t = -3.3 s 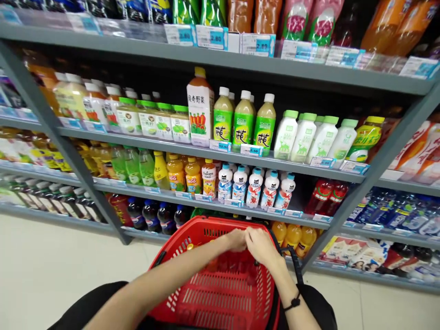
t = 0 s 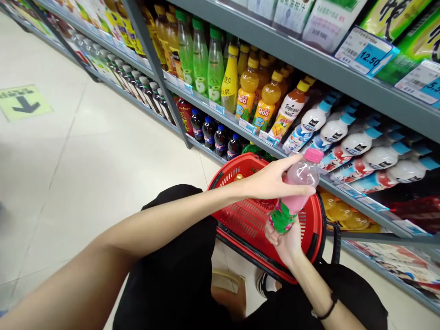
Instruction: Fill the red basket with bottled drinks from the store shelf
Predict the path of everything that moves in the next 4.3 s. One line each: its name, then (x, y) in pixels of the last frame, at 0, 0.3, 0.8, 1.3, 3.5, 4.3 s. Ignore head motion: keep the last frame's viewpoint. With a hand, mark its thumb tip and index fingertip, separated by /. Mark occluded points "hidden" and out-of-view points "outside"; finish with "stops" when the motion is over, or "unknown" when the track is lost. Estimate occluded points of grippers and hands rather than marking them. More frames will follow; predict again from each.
pink and green soda bottle: (293, 195) (294, 195) (291, 192) (295, 199) (299, 229) (293, 221)
left hand: (318, 192)/(319, 168) (316, 199)/(320, 164) (316, 194)/(312, 157) unknown
right hand: (288, 209)/(271, 216) (282, 211)/(264, 219) (291, 205)/(273, 208) (293, 214)/(269, 228) (258, 228)/(260, 217) (252, 235)/(245, 254)

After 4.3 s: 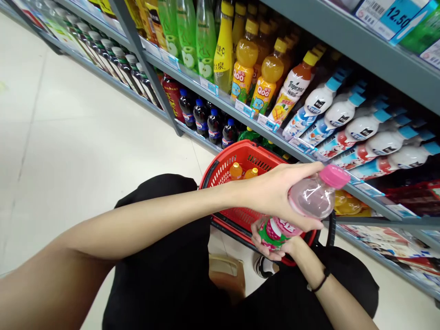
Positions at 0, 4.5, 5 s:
pink and green soda bottle: (297, 209) (222, 181) (222, 181)

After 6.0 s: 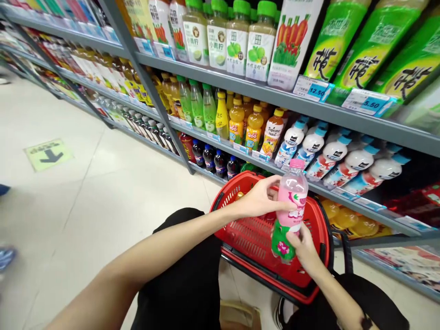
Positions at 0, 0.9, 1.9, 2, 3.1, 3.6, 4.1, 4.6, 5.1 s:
pink and green soda bottle: (289, 211) (284, 212) (285, 211) (286, 212) (287, 227) (284, 237) (284, 221) (280, 207) (280, 208)
left hand: (297, 211)/(292, 188) (292, 227)/(287, 189) (297, 226)/(294, 190) (296, 227)/(295, 190) (293, 232)/(295, 197) (291, 251)/(291, 210) (290, 216)/(292, 194) (281, 182)/(281, 178) (275, 175)/(276, 179)
right hand: (286, 226)/(278, 222) (291, 218)/(262, 233) (286, 219)/(272, 233) (285, 220)/(271, 235) (278, 236)/(266, 265) (270, 244)/(268, 285) (279, 229)/(266, 264) (298, 217)/(266, 235) (290, 231)/(265, 227)

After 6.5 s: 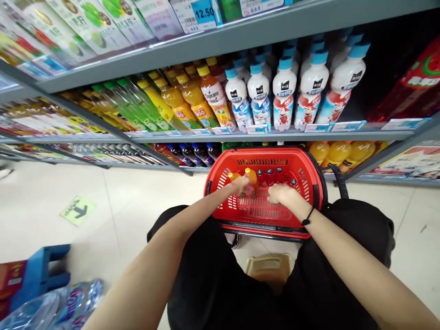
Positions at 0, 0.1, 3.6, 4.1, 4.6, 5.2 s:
pink and green soda bottle: hidden hidden hidden (222, 176) (234, 165) (213, 182)

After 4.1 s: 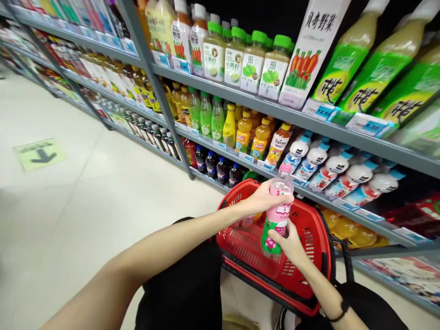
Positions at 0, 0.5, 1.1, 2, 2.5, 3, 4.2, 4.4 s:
pink and green soda bottle: (277, 214) (288, 208) (278, 218) (276, 215) (277, 214) (276, 214) (293, 208) (287, 203)
left hand: (300, 203)/(289, 190) (308, 218)/(301, 194) (280, 177)/(298, 191) (278, 176)/(293, 196) (275, 176)/(296, 195) (276, 173)/(291, 197) (276, 166)/(291, 170) (270, 162)/(285, 166)
right hand: (267, 229)/(271, 217) (266, 239)/(271, 228) (268, 260)/(256, 250) (265, 237)/(273, 228) (271, 232)/(281, 222) (265, 236)/(273, 227) (308, 223)/(283, 229) (301, 224)/(287, 215)

